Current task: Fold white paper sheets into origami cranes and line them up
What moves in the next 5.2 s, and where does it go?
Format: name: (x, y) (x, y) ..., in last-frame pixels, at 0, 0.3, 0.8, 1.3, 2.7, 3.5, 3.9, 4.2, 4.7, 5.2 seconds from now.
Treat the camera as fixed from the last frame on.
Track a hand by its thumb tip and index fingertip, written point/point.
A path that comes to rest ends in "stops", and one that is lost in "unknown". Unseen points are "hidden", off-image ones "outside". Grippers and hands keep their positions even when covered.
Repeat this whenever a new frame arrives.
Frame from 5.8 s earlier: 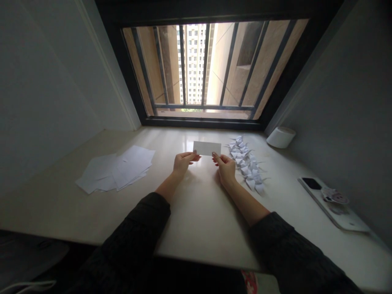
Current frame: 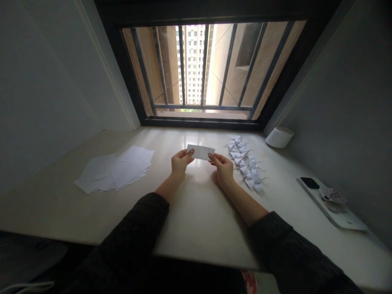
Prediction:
white origami paper sheet: (201, 153) (202, 153) (204, 153) (204, 153) (209, 150) (207, 151) (206, 151) (206, 151) (201, 149) (204, 151)
left hand: (194, 150)/(192, 150) (195, 151)/(193, 151) (201, 155)/(198, 157) (201, 155)/(198, 157) (206, 158)/(205, 160) (206, 157)/(205, 161) (206, 157)/(204, 161) (205, 157)/(203, 161) (199, 154)/(198, 158) (201, 156)/(199, 156)
right hand: (211, 155)/(211, 154) (211, 154)/(212, 154) (215, 153)/(217, 149) (216, 153)/(217, 149) (208, 156)/(209, 160) stops

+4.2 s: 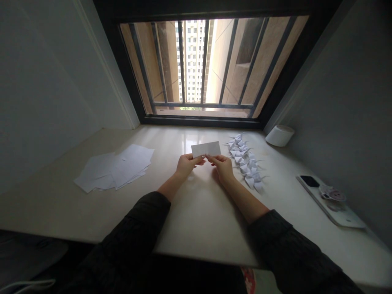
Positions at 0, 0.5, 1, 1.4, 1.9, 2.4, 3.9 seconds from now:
left hand: (205, 155)/(203, 159) (199, 153)/(198, 156) (201, 155)/(199, 155) (202, 156)/(202, 156) (200, 154)/(199, 156) (195, 150)/(195, 154) (198, 153)/(196, 141)

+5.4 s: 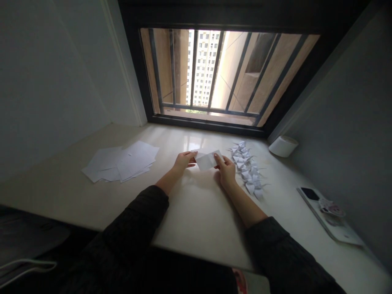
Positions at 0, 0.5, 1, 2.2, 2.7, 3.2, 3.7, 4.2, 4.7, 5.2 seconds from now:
left hand: (199, 152)/(198, 156) (199, 154)/(200, 157) (201, 155)/(201, 157) (200, 154)/(200, 156) (200, 154)/(201, 154) (202, 154)/(200, 151) (202, 158)/(200, 150) (200, 154)/(199, 145) stops
right hand: (216, 155)/(215, 160) (213, 157)/(211, 159) (213, 157)/(210, 159) (209, 159)/(206, 161) (209, 160)/(206, 162) (207, 161)/(205, 162) (210, 158)/(208, 160) (209, 159)/(206, 163) stops

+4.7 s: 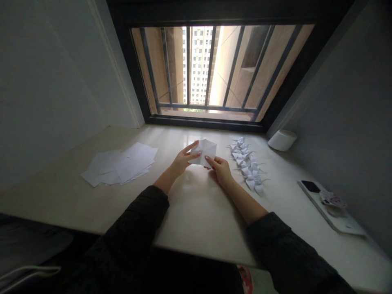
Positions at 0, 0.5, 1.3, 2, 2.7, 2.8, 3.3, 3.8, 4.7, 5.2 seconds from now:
white origami paper sheet: (204, 152) (204, 153) (206, 158) (208, 155) (205, 158) stops
left hand: (200, 154)/(197, 142) (200, 154)/(199, 143) (200, 159)/(200, 154) (202, 155)/(203, 156) (201, 155)/(202, 155) (201, 154)/(203, 155) (203, 155)/(205, 157) (203, 154)/(206, 154) (202, 154)/(202, 153) (204, 157)/(203, 151)
right hand: (207, 158)/(204, 161) (207, 158)/(204, 161) (208, 157)/(206, 157) (202, 161)/(204, 163) (201, 163)/(204, 153) (201, 163)/(204, 153) (202, 162)/(203, 153) (204, 160)/(204, 156) (209, 156)/(209, 151) (209, 157)/(210, 150)

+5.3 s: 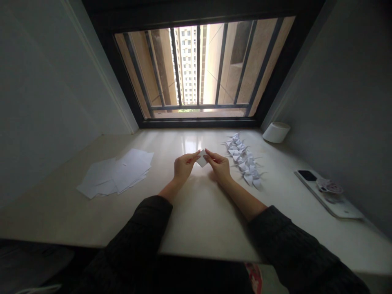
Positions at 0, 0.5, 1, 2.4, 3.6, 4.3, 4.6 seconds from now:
left hand: (200, 158)/(199, 151) (200, 158)/(199, 152) (200, 157)/(199, 151) (198, 156)/(195, 149) (199, 157)/(199, 161) stops
right hand: (205, 157)/(205, 150) (206, 156)/(205, 150) (202, 159)/(203, 151) (205, 156)/(202, 161) stops

